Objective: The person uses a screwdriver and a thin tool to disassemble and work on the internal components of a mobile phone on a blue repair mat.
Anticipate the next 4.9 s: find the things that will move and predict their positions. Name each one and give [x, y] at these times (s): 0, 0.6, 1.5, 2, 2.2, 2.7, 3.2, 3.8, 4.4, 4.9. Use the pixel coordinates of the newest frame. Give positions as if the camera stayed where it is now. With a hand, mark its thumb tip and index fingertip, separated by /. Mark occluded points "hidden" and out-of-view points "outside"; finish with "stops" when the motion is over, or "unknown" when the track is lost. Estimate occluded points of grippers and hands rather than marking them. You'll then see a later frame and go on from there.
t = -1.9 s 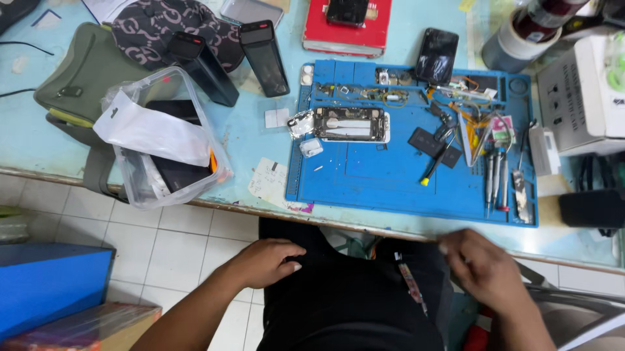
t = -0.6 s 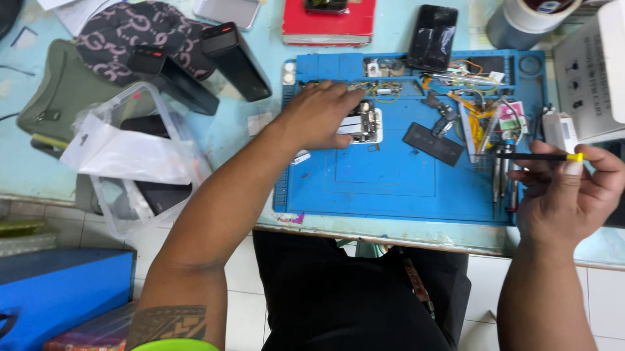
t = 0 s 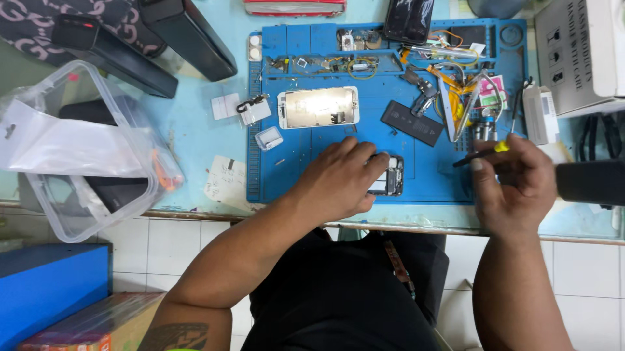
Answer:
opened black phone body: [376, 176] [368, 176] [353, 183] stops
black screwdriver with yellow cap: [482, 153] [484, 83] [446, 103] stops
silver screwdriver with red cap: [495, 173] [495, 173] [495, 173] [500, 180] [500, 184] [491, 173] [477, 157] [478, 158] [508, 186] [496, 176]
left hand: [367, 199]/[382, 159] [362, 202]/[375, 162] [285, 226]/[285, 222] [275, 210]/[274, 207] [270, 207]/[269, 206] [272, 211]/[271, 209] [269, 212]/[267, 210] [276, 210]/[272, 208] [279, 207]/[276, 204] [278, 207]/[276, 204]
right hand: [480, 161]/[510, 146] [461, 85]/[476, 50] [485, 197]/[503, 192] [512, 191]/[517, 184] [529, 194]/[536, 189] [503, 186]/[510, 186] [498, 182]/[505, 184] [495, 185]/[505, 193] [545, 201]/[538, 201] [494, 186]/[543, 169]

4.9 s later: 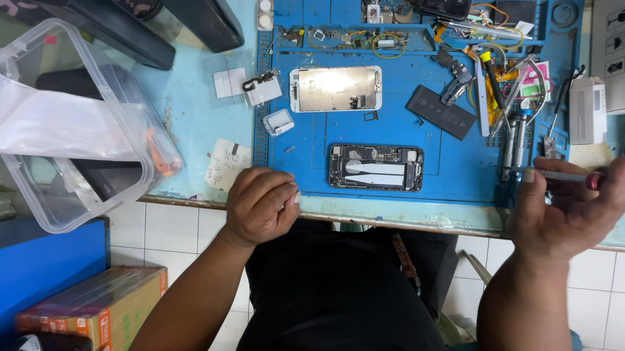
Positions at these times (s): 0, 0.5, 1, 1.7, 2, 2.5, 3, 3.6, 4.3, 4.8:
silver screwdriver with red cap: [557, 175] [540, 175] [542, 172] [543, 172] [548, 174] [545, 177] [530, 174] [526, 176] [523, 178] [488, 186]
left hand: [295, 190]/[294, 188] [383, 186]/[386, 182] [413, 164]/[425, 147] [423, 161]/[430, 158] [430, 159]/[425, 165] [434, 155]/[429, 161] [413, 160]/[426, 152] [407, 163]/[420, 143] [405, 160]/[420, 141] [403, 165]/[419, 144]
right hand: [537, 180]/[602, 167] [512, 182]/[605, 175] [510, 180]/[591, 168] [509, 181]/[600, 165] [510, 182]/[603, 163] [506, 185]/[590, 170] [503, 184]/[569, 169] [503, 183]/[548, 172] [497, 190]/[562, 174] [467, 193]/[539, 181]

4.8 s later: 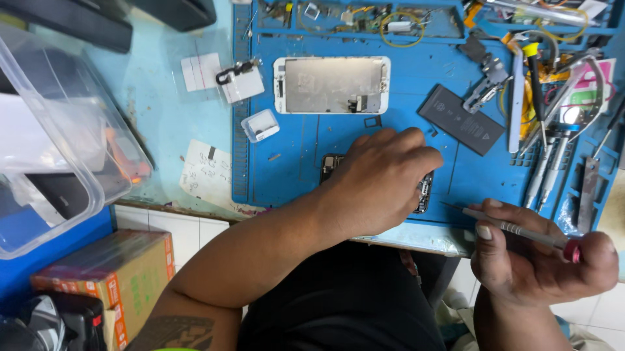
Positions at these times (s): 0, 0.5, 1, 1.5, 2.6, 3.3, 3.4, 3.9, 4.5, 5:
silver screwdriver with red cap: [516, 230] [488, 228] [479, 237] [491, 222] [475, 237] [501, 232] [526, 237] [562, 207] [524, 168] [523, 160]
left hand: [410, 191]/[434, 169] [410, 188]/[425, 173] [414, 189]/[424, 171] [416, 185]/[423, 175] [415, 181]/[422, 170] [415, 184]/[422, 171] [417, 186]/[422, 172] [425, 194]/[433, 174] [428, 188]/[425, 179] [424, 187]/[421, 182]
right hand: [487, 226]/[586, 237] [465, 223]/[549, 237] [456, 218]/[494, 219] [467, 219]/[537, 229] [452, 226]/[481, 220] [472, 222]/[558, 239] [491, 224]/[585, 242] [522, 206]/outside [495, 178]/[585, 170] [499, 172]/[589, 158]

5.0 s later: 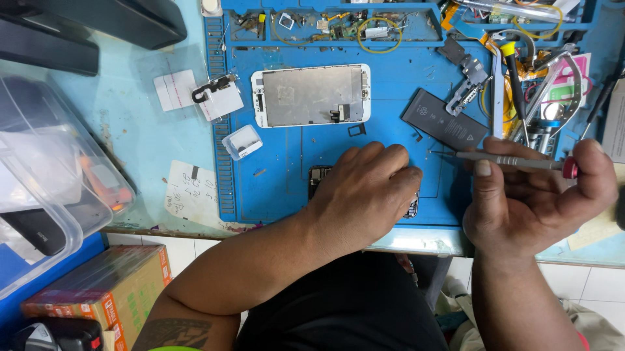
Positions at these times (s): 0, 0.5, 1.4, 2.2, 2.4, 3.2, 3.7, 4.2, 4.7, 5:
silver screwdriver with red cap: [510, 161] [496, 170] [531, 167] [523, 178] [513, 192] [512, 198] [507, 199] [505, 198] [504, 225] [489, 228]
left hand: [412, 194]/[408, 189] [415, 198]/[414, 186] [431, 182]/[424, 175] [430, 182]/[426, 175] [428, 183]/[425, 174] [432, 188]/[427, 176] [427, 183]/[426, 176] [429, 185]/[426, 177] [422, 190]/[424, 181] [417, 187]/[410, 188]
right hand: [486, 173]/[575, 159] [471, 174]/[557, 164] [508, 181]/[605, 154] [499, 187]/[594, 174] [489, 193]/[584, 196] [489, 195]/[585, 204] [487, 197]/[584, 206] [481, 198]/[579, 203] [487, 222]/[583, 237] [475, 223]/[557, 239]

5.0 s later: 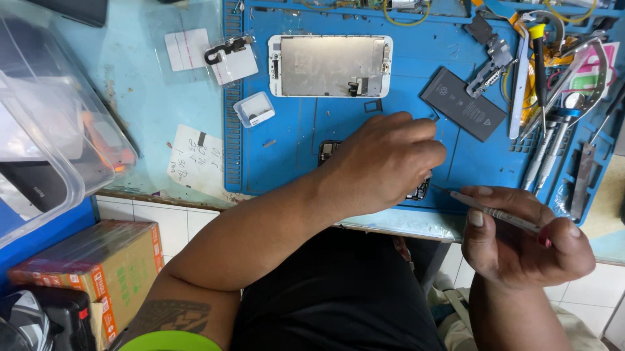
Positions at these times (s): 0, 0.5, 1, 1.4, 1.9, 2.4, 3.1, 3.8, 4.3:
silver screwdriver with red cap: [496, 214] [487, 208] [461, 210] [433, 201] [469, 200] [451, 210] [464, 214] [467, 212] [434, 193]
left hand: [427, 171]/[421, 170] [428, 167]/[425, 168] [430, 161]/[420, 168] [429, 165]/[421, 167] [427, 163]/[427, 164] [428, 161]/[427, 164] [424, 157]/[429, 157] [425, 161]/[426, 163] [433, 150]/[429, 157]
right hand: [480, 210]/[566, 224] [471, 206]/[549, 216] [451, 202]/[471, 203] [440, 206]/[436, 194] [453, 202]/[513, 190] [445, 206]/[477, 213] [444, 207]/[499, 218] [439, 207]/[488, 217] [465, 223]/[443, 193]

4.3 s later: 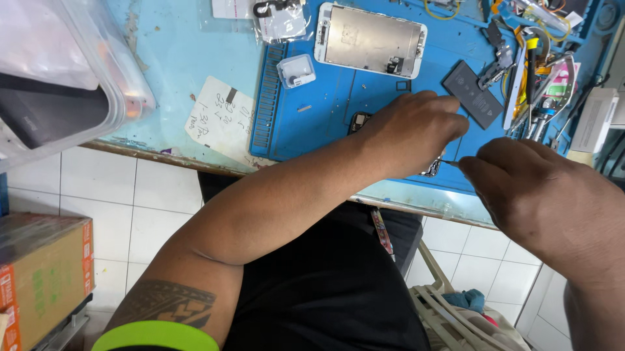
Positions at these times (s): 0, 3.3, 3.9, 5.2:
silver screwdriver with red cap: [457, 165] hidden [562, 191] [535, 215]
left hand: [447, 135]/[444, 141] outside [404, 218]/[460, 161] [344, 196]/[356, 147]

